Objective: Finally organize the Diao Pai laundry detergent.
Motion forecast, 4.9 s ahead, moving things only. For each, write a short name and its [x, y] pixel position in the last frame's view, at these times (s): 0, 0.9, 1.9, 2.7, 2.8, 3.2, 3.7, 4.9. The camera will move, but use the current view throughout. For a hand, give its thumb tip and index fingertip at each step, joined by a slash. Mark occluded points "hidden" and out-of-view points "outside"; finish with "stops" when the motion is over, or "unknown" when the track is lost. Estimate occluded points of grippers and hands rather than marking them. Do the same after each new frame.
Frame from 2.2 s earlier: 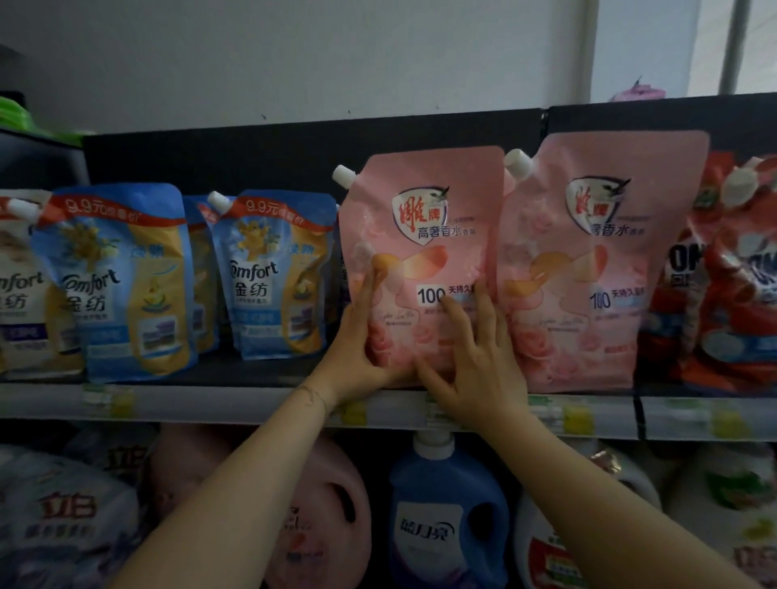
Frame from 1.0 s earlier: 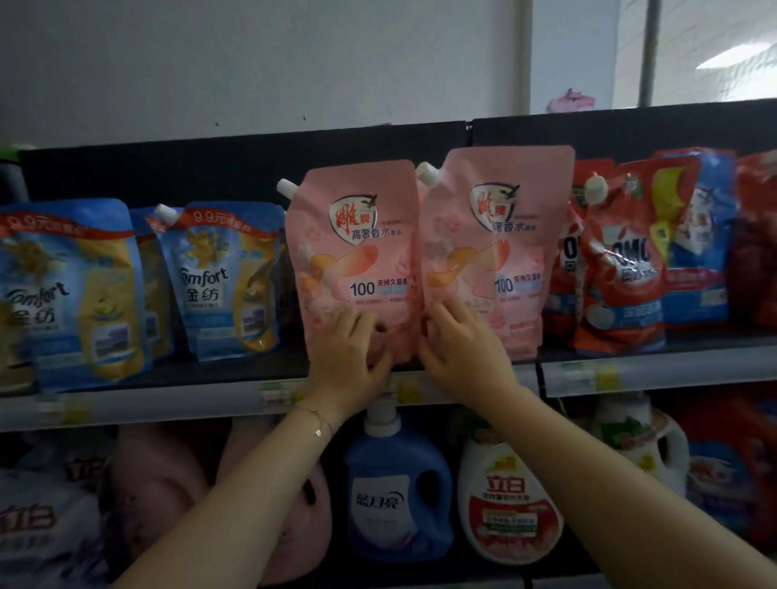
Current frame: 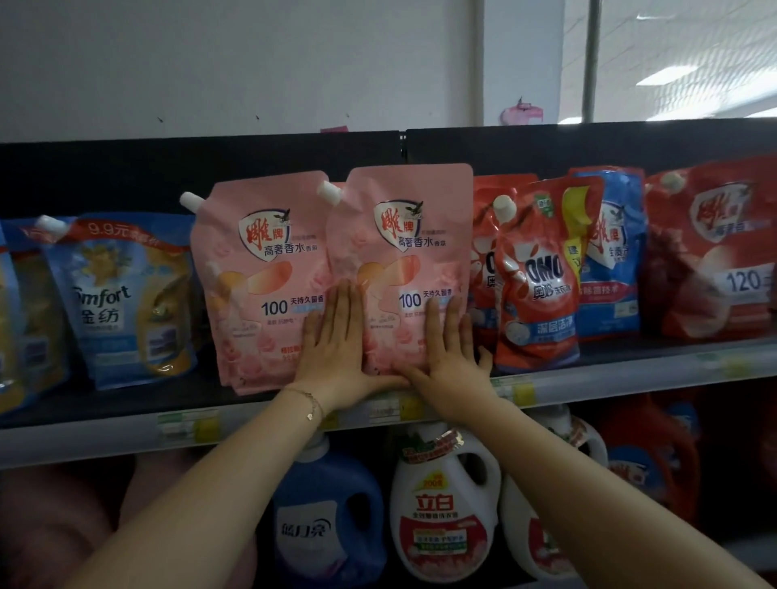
pink Diao Pai detergent pouch: [401, 267] [388, 286] stops
red OMO detergent pouch: [541, 274] [537, 274] [530, 270] [521, 268] [521, 267] [521, 274] stops
left hand: [414, 378]/[351, 281] [541, 341]/[518, 295] [554, 358]/[515, 250] [532, 333]/[496, 232] [530, 333]/[496, 231] [552, 336]/[520, 275] [619, 308]/[625, 258] [611, 318]/[603, 274]
right hand: [395, 360]/[434, 296] [563, 325]/[583, 291] [530, 319]/[588, 248] [519, 325]/[531, 260] [515, 323]/[530, 259] [551, 324]/[550, 273] [639, 331]/[631, 284] [638, 307]/[621, 278]

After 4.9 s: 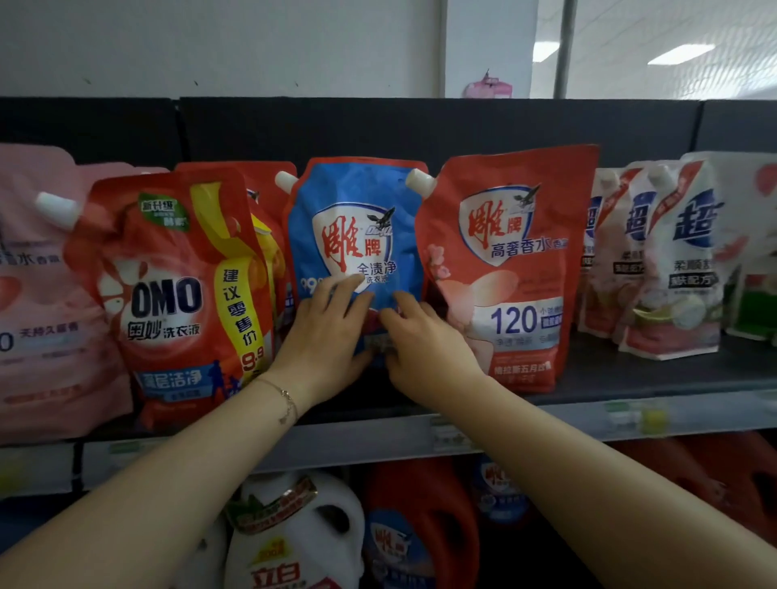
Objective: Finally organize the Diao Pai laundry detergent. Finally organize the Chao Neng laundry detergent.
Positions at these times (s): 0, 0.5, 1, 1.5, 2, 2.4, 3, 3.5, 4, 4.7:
red Diao Pai detergent pouch: [504, 270] [504, 270] [503, 270] [533, 268] [530, 270] [543, 270] [534, 272] [529, 268] [552, 270] [531, 269]
left hand: [365, 356]/[365, 298] [461, 346]/[449, 341] [490, 331]/[469, 295] [531, 336]/[509, 297] [550, 306]/[509, 299] [559, 296]/[497, 295] [563, 279]/[472, 288] [559, 279]/[491, 297] [583, 307]/[580, 296] [715, 327]/[695, 296]
right hand: [388, 346]/[380, 306] [470, 345]/[478, 346] [505, 358]/[521, 345] [564, 325]/[588, 309] [570, 310]/[566, 299] [592, 302]/[596, 291] [579, 295]/[567, 291] [584, 292]/[588, 285] [625, 321]/[627, 306] [728, 327]/[734, 301]

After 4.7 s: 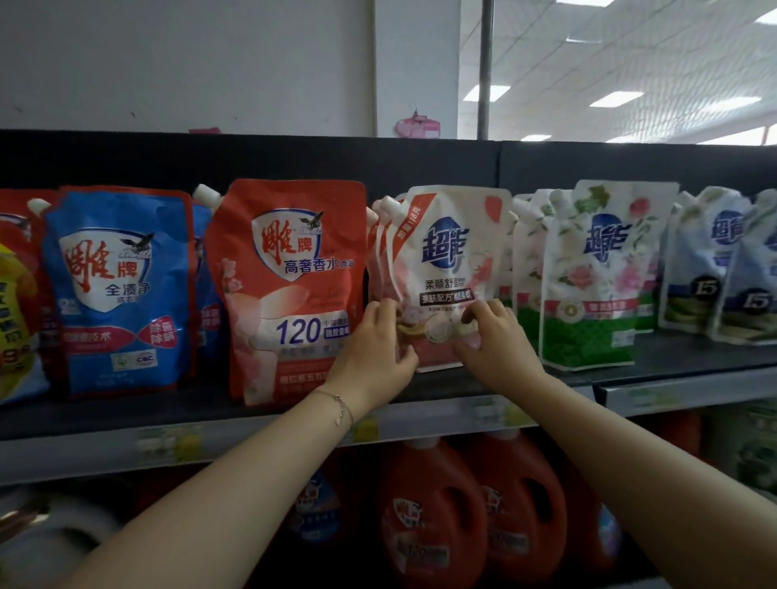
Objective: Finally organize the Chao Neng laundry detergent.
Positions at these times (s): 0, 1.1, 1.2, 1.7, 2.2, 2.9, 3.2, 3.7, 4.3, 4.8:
white and pink Chao Neng pouch: [447, 277] [435, 277] [433, 278] stops
white and green rose Chao Neng pouch: [602, 274] [602, 274] [602, 274] [602, 274] [602, 274] [602, 274] [577, 272] [564, 273] [618, 273] [647, 267]
left hand: [417, 339]/[406, 311] [456, 334]/[391, 290] [456, 331]/[387, 289] [454, 329]/[383, 294] [450, 335]/[374, 306] [522, 341]/[500, 316] [591, 345]/[529, 298] [593, 320]/[528, 296] [647, 319]/[601, 301] [650, 313]/[603, 298]
right hand: [452, 339]/[464, 316] [440, 322]/[450, 301] [437, 321]/[452, 299] [440, 320]/[453, 300] [438, 322]/[469, 300] [529, 329]/[527, 322] [587, 327]/[593, 334] [632, 324]/[649, 313] [664, 310]/[676, 300] [671, 338]/[663, 274]

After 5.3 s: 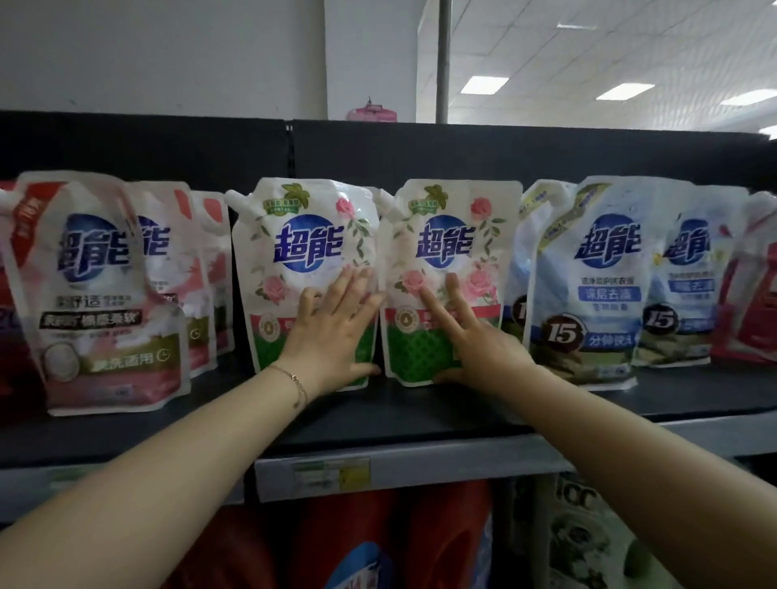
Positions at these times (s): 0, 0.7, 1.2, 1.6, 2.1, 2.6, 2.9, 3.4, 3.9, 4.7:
white and blue Chao Neng pouch: [600, 282] [600, 282] [600, 282] [600, 282] [595, 284] [587, 287] [589, 287] [582, 286] [594, 285] [599, 280]
left hand: [386, 363]/[385, 279] [380, 373]/[349, 270] [407, 370]/[409, 316] [537, 364]/[530, 308] [583, 352]/[564, 249] [572, 352]/[547, 246] [577, 360]/[545, 255] [534, 279]/[528, 290] [583, 312]/[542, 274] [608, 382]/[596, 296]
right hand: [433, 379]/[425, 286] [412, 373]/[433, 276] [462, 343]/[452, 292] [558, 336]/[567, 315] [581, 306]/[644, 253] [582, 313]/[638, 262] [633, 283]/[647, 268] [622, 289]/[621, 289] [642, 296]/[669, 282] [603, 375]/[611, 282]

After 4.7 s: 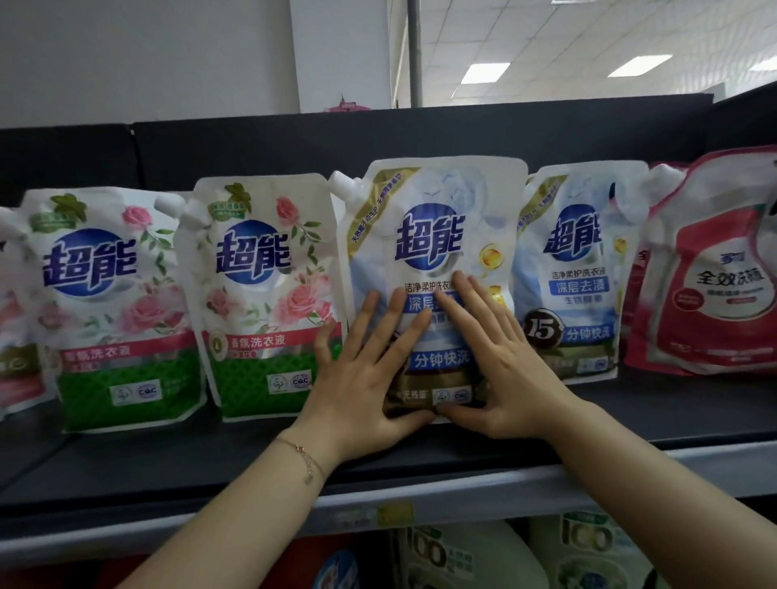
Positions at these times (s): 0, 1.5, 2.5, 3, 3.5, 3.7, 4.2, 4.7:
left hand: [438, 411]/[421, 306] [539, 367]/[537, 333] [603, 325]/[545, 288] [583, 337]/[570, 252] [596, 321]/[553, 261] [646, 329]/[628, 294] [665, 222]/[650, 243] [657, 203]/[653, 227]
right hand: [434, 402]/[440, 288] [573, 367]/[567, 302] [591, 329]/[622, 238] [557, 328]/[601, 237] [612, 327]/[606, 291] [678, 313]/[679, 315] [738, 362]/[716, 277] [700, 324]/[703, 251]

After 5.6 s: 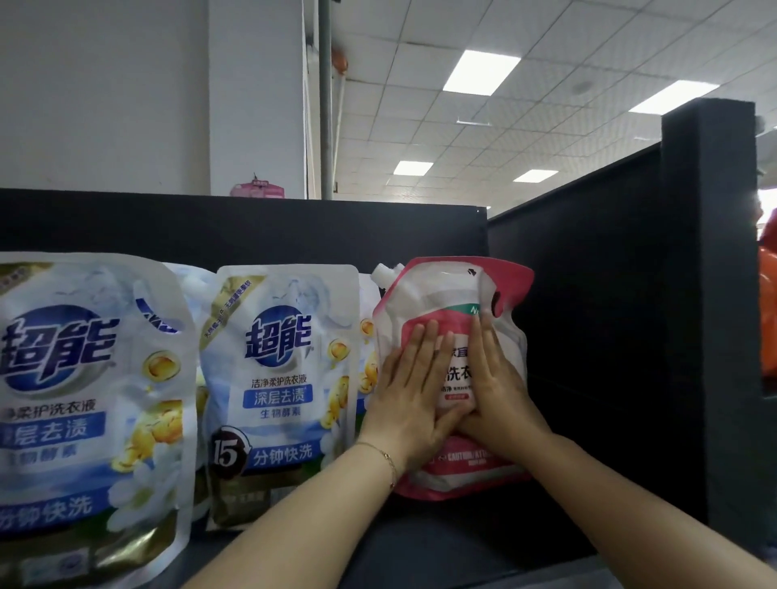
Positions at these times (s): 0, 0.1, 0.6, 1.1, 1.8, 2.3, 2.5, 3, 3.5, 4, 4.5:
white and blue Chao Neng pouch: [279, 391] [279, 391] [279, 391] [279, 391] [279, 391] [279, 391] [276, 383] [292, 383] [309, 382] [304, 380] [294, 383]
left hand: [468, 393]/[446, 332] [466, 394]/[444, 330] [454, 380]/[439, 327] [431, 379]/[394, 368] [431, 379]/[390, 379] [336, 416]/[322, 364] [249, 469]/[261, 365] [267, 459]/[297, 381] [334, 469]/[304, 359] [332, 461]/[264, 355] [185, 490]/[193, 453]
right hand: [428, 404]/[479, 312] [424, 403]/[472, 313] [431, 385]/[460, 314] [429, 426]/[466, 332] [414, 433]/[443, 345] [356, 446]/[353, 389] [286, 449]/[317, 348] [300, 432]/[349, 338] [347, 429]/[366, 353] [303, 461]/[337, 379] [185, 462]/[207, 441]

